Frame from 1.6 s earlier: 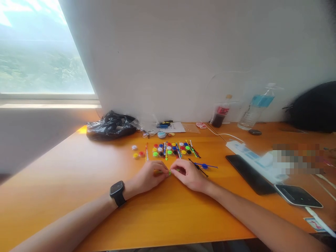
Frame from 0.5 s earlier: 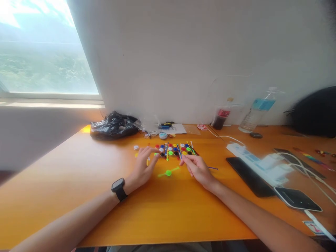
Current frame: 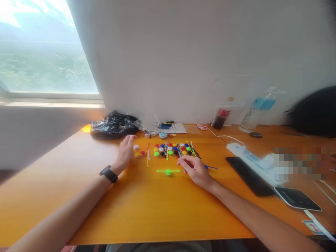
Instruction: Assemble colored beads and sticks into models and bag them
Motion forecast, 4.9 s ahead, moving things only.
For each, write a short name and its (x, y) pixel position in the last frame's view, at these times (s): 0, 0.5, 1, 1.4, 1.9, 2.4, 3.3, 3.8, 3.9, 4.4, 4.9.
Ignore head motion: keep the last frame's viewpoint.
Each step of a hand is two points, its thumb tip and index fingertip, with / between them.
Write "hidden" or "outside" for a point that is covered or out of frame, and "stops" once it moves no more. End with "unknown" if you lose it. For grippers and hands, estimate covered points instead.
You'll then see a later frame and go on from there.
green bead-and-stick model: (168, 172) (168, 172) (168, 172) (168, 172) (181, 173) hidden hidden hidden hidden hidden (193, 168)
red bead: (143, 153) hidden hidden hidden (139, 150) (139, 152) (168, 175) stops
red stick: (149, 148) (149, 148) (148, 150) (143, 147) (141, 141) (142, 143) (174, 163) (178, 164) (173, 164) (166, 170) (168, 173)
left hand: (133, 137)/(137, 139) (149, 153)/(149, 151) (147, 152)/(145, 155) (143, 146)/(142, 148) (140, 148)/(143, 148) (141, 151)/(143, 149) (170, 178)/(173, 180) (169, 178)/(167, 172) (169, 177)/(168, 166) (166, 172)/(170, 175) (168, 175)/(168, 178)
right hand: (179, 159)/(179, 167) (178, 162)/(178, 170) (175, 168)/(173, 168) (172, 183)/(163, 176) (176, 171)/(180, 177) (182, 164)/(190, 170) (173, 165)/(171, 166) (176, 164)/(179, 168) (173, 166)/(175, 169) (171, 169)/(171, 170) (171, 173)/(172, 176)

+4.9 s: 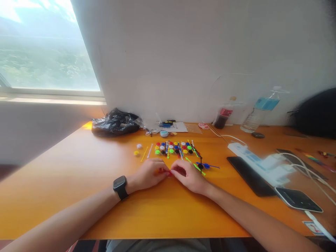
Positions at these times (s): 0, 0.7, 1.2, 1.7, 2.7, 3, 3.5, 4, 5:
left hand: (170, 173)/(169, 176) (170, 173)/(168, 177) (170, 173)/(167, 178) (170, 173)/(167, 178) (167, 165)/(168, 165) (165, 160)/(168, 160) (151, 149)/(151, 144) (143, 151)/(149, 147) (143, 151)/(149, 148)
right hand: (172, 171)/(173, 174) (172, 172)/(173, 174) (172, 172)/(173, 174) (172, 172)/(173, 175) (178, 162)/(175, 163) (181, 160)/(180, 168) (179, 163)/(177, 167) (171, 186)/(163, 184) (180, 168)/(190, 173)

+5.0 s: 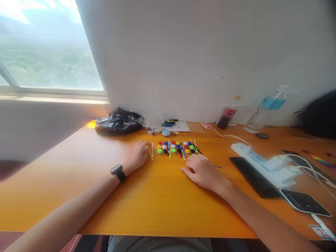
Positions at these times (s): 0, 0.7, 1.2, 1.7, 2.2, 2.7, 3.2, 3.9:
white stick: (153, 150) (153, 150) (153, 150) (153, 150) (154, 149) (159, 146) (179, 179) (171, 171)
left hand: (145, 150)/(151, 147) (145, 151)/(150, 146) (145, 150)/(151, 147) (151, 148)/(153, 148) (151, 149)/(153, 152) (156, 149)/(157, 151) (172, 173)/(175, 172) (170, 176)/(174, 169)
right hand: (183, 168)/(192, 173) (183, 165)/(189, 168) (179, 171)/(187, 175) (179, 173)/(187, 177) (178, 174)/(187, 179) (179, 173)/(177, 170) (181, 170)/(176, 171) (177, 171)/(175, 174)

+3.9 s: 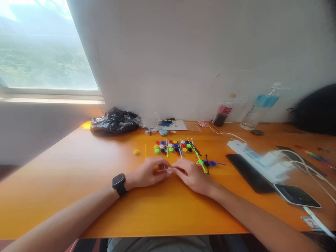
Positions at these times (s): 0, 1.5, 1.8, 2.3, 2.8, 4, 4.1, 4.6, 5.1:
left hand: (167, 175)/(171, 168) (172, 170)/(171, 172) (172, 170)/(170, 174) (171, 170)/(169, 174) (171, 171)/(168, 174) (169, 169)/(171, 163) (167, 164)/(170, 152) (150, 151)/(150, 143) (146, 150)/(145, 152)
right hand: (175, 169)/(172, 172) (175, 168)/(179, 174) (175, 167)/(179, 173) (174, 168)/(179, 174) (175, 168)/(179, 174) (178, 158)/(179, 162) (180, 156)/(180, 163) (180, 158)/(183, 167) (179, 161)/(184, 170)

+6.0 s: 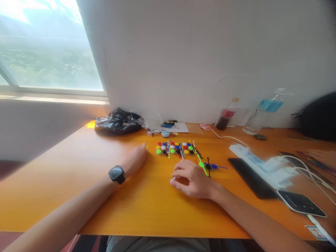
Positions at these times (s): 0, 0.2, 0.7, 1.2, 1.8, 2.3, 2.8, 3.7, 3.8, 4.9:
white stick: (174, 179) (177, 178) (186, 171) (197, 164) stops
yellow bead: hidden hidden (159, 161) (161, 171) (157, 166) (165, 172) (169, 174) (172, 172) stops
yellow stick: (146, 147) (146, 147) (165, 157) (170, 172) (167, 182) (168, 176) (169, 171) (171, 170) stops
left hand: (146, 150)/(144, 154) (146, 148)/(144, 153) (163, 160)/(161, 163) (170, 175)/(168, 173) (155, 172)/(165, 168) (164, 173)/(168, 175) (169, 183)/(171, 177) (171, 172)/(170, 173) (171, 172)/(170, 173) (174, 173)/(172, 175)
right hand: (174, 181)/(176, 182) (180, 177)/(183, 182) (185, 170)/(183, 168) (176, 176)/(174, 179) (174, 181)/(173, 184) (176, 177)/(173, 180) (176, 174)/(174, 176) (178, 173)/(175, 173) (178, 172)/(176, 174) (180, 173)/(177, 180)

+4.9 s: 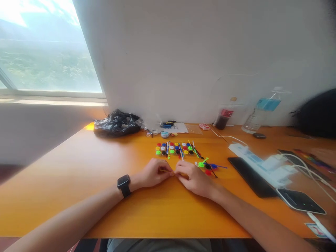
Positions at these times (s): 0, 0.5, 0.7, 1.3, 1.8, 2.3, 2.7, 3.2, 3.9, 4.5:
left hand: (174, 174)/(172, 177) (173, 175)/(173, 177) (174, 174)/(173, 177) (173, 175)/(171, 176) (173, 174)/(172, 176) (173, 174)/(172, 177) (174, 174)/(173, 176) (173, 175)/(171, 178) (168, 161)/(171, 161) (165, 158)/(168, 160)
right hand: (180, 174)/(177, 181) (180, 175)/(179, 182) (181, 175)/(180, 181) (180, 174)/(178, 178) (179, 173)/(176, 177) (178, 174)/(175, 178) (178, 173)/(175, 177) (177, 172)/(175, 176) (179, 166)/(178, 171) (174, 185)/(169, 180)

